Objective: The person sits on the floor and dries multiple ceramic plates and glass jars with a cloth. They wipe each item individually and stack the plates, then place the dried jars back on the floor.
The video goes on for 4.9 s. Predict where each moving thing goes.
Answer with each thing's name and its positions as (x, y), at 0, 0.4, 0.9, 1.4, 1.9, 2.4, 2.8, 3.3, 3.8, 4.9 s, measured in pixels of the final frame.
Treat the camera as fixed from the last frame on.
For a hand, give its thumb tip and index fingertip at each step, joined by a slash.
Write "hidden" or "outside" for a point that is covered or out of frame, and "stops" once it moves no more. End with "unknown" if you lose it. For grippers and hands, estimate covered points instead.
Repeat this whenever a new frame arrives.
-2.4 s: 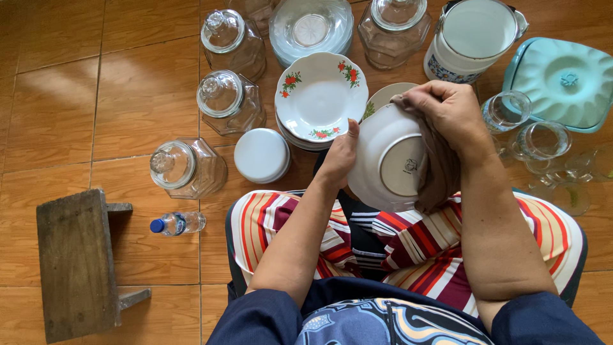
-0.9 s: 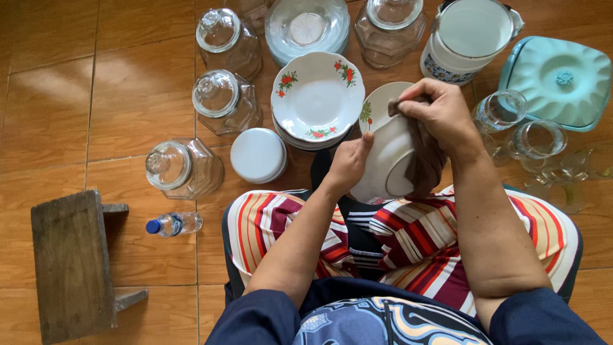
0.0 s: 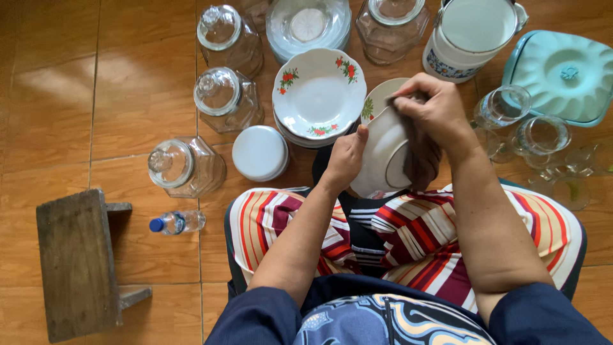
brown cloth: (421, 153) (409, 151) (398, 165) (362, 118) (395, 159) (381, 169) (355, 163) (357, 163) (362, 165) (388, 168)
white plate with rose pattern: (385, 153) (376, 139) (357, 136) (324, 108) (328, 109) (307, 102) (272, 115) (291, 114) (294, 99) (295, 99)
white bowl with green leaf pattern: (383, 96) (383, 96) (383, 96) (383, 96) (383, 96) (383, 96) (383, 96) (383, 96) (383, 96) (407, 106)
left hand: (363, 129)/(374, 147) (350, 123)/(365, 144) (341, 121)/(347, 149) (311, 116)/(339, 122) (291, 105)/(321, 93) (311, 101)/(311, 85) (299, 123)/(279, 107) (304, 128)/(284, 116) (315, 119)/(289, 114) (358, 121)/(354, 104)
right hand: (396, 105)/(396, 99) (403, 82)/(400, 75) (398, 87)/(389, 73) (340, 147)/(333, 124) (419, 79)/(411, 60) (384, 118)/(391, 113) (353, 139)/(337, 130) (354, 140)/(341, 134) (362, 130)/(351, 120) (391, 126)/(398, 125)

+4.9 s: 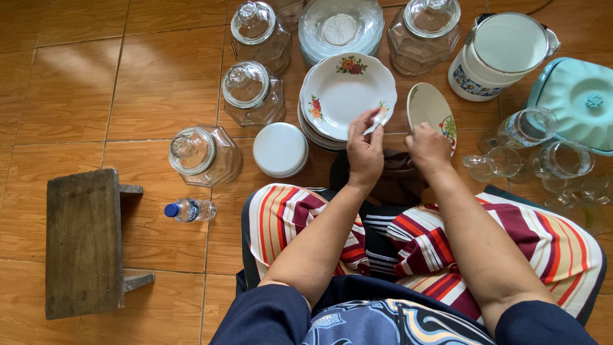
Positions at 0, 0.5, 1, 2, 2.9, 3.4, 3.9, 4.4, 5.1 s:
brown cloth: (400, 177) (398, 187) (438, 156) (393, 162) (438, 91) (386, 131) (442, 179) (417, 140) (411, 112)
white bowl with green leaf pattern: (431, 117) (424, 125) (419, 113) (431, 120) (437, 127) (417, 107) (425, 115) (420, 115) (413, 132)
left hand: (381, 127)/(378, 110) (391, 121)/(397, 116) (364, 114)/(388, 104) (358, 118)/(392, 114) (363, 119)/(394, 110) (320, 108)/(363, 95) (348, 108)/(376, 102) (352, 115)/(372, 111) (349, 111)/(374, 113)
right hand: (408, 136)/(415, 136) (397, 155)/(401, 150) (477, 98)/(466, 81) (385, 145)/(376, 132) (427, 115)/(433, 90) (385, 158)/(375, 143) (473, 89)/(475, 74) (375, 147)/(368, 136) (395, 126)/(390, 112)

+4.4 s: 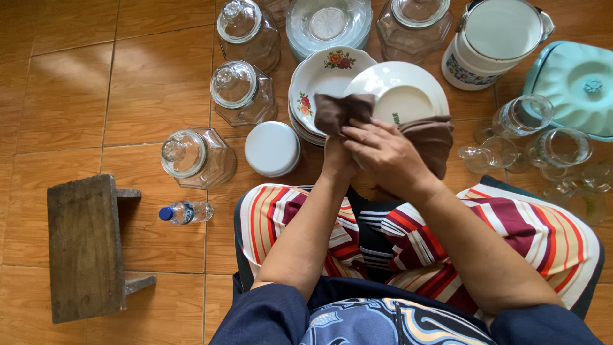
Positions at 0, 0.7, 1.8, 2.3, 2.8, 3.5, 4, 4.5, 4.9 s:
brown cloth: (407, 134) (399, 105) (389, 95) (426, 160) (366, 110) (404, 167) (390, 152) (383, 151) (383, 153)
white bowl with green leaf pattern: (397, 110) (393, 128) (414, 114) (394, 110) (368, 98) (381, 79) (335, 94) stops
left hand: (342, 111)/(362, 106) (338, 107)/(365, 107) (367, 122)/(385, 140) (334, 116)/(363, 106) (309, 114)/(334, 96) (336, 102)/(348, 88) (307, 104)/(309, 91) (305, 105)/(305, 100) (310, 111)/(298, 102)
right hand: (365, 143)/(356, 133) (384, 120)/(378, 106) (386, 113)/(389, 93) (459, 83)/(448, 73) (373, 134)/(369, 115) (409, 118)/(420, 117) (396, 115)/(391, 106) (377, 118)/(379, 100) (375, 120)/(381, 96)

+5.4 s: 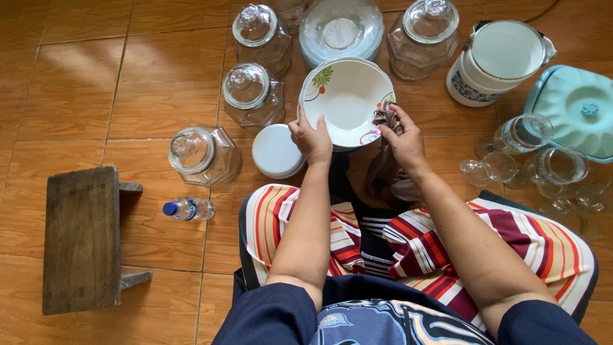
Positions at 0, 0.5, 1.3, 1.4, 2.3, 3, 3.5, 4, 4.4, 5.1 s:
brown cloth: (386, 161) (387, 162) (418, 147) (416, 143) (409, 154) (414, 173) (416, 179) (416, 181) (410, 198) (424, 202)
white bowl with green leaf pattern: (348, 103) (348, 99) (339, 116) stops
faceted glass jar with lid: (423, 40) (423, 40) (412, 39) (411, 36) (403, 72) (421, 116) (424, 122) (426, 126) (421, 146) (410, 179)
left hand: (323, 118)/(303, 107) (330, 116)/(306, 96) (407, 65)/(399, 52) (406, 52)/(399, 41) (412, 51)/(405, 46) (425, 87)/(421, 81) (428, 90)/(424, 84) (431, 92)/(424, 87) (427, 114)/(419, 107) (417, 144)/(410, 134)
right hand: (379, 127)/(389, 105) (375, 129)/(389, 103) (422, 53)/(437, 35) (416, 50)/(438, 23) (409, 63)/(424, 51) (423, 103)/(439, 87) (421, 107)/(440, 90) (425, 112)/(439, 92) (422, 134)/(437, 113) (411, 170)/(428, 139)

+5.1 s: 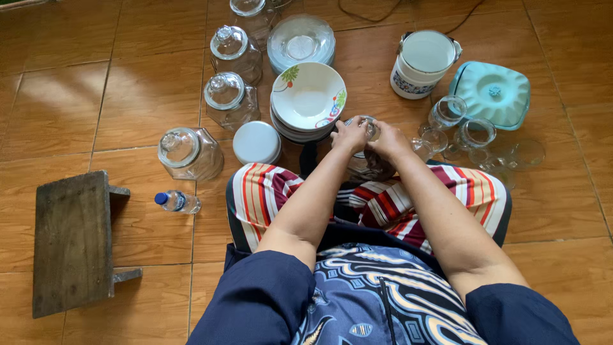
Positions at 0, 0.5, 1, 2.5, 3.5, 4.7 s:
brown cloth: (377, 171) (377, 173) (384, 169) (384, 152) (366, 138) (384, 145)
white bowl with green leaf pattern: (308, 96) (308, 96) (308, 96) (316, 108) (317, 105) (353, 76)
stack of ceramic plates: (304, 133) (304, 133) (304, 133) (307, 144) (311, 140) (351, 113)
faceted glass jar with lid: (364, 149) (362, 153) (362, 154) (350, 142) stops
left hand: (367, 123)/(361, 118) (365, 127)/(359, 122) (370, 135)/(364, 126) (289, 87)/(277, 91) (284, 99)/(298, 107) (316, 95)/(328, 101)
right hand: (364, 144)/(375, 121) (365, 147)/(372, 125) (367, 148)/(373, 122) (339, 113)/(352, 99) (340, 112)/(339, 95) (371, 78)/(380, 57)

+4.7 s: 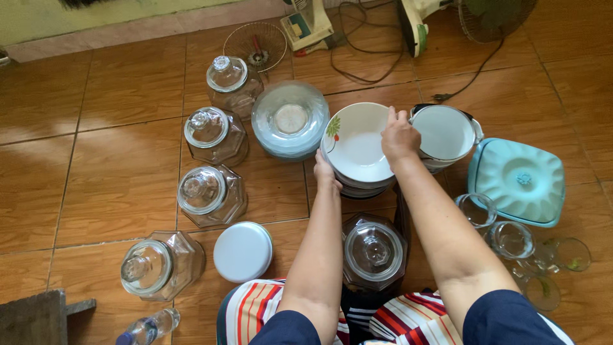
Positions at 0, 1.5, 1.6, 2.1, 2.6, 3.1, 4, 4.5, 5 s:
brown cloth: (402, 216) (410, 241) (398, 265) hidden hidden hidden (394, 224) (409, 246) (382, 220)
white bowl with green leaf pattern: (362, 142) (377, 126) stops
stack of ceramic plates: (362, 188) (362, 168) stops
stack of bluish glass plates: (290, 120) (290, 120) (290, 120) (280, 125) (284, 117) (283, 126) (278, 156) (283, 159) (283, 159)
left hand: (316, 149)/(331, 152) (354, 174)/(355, 182) (344, 167)/(343, 177) (280, 127)/(277, 161) (288, 129)/(282, 140) (290, 143)/(280, 155) (292, 156)/(292, 189) (370, 172)/(359, 166) (363, 191)/(362, 184)
right hand: (383, 133)/(392, 108) (371, 186)/(376, 177) (361, 196)/(371, 188) (340, 203)/(354, 191) (316, 158)/(305, 132) (313, 160)/(302, 140) (353, 153)/(355, 146) (403, 179)/(410, 163) (368, 218)/(371, 206)

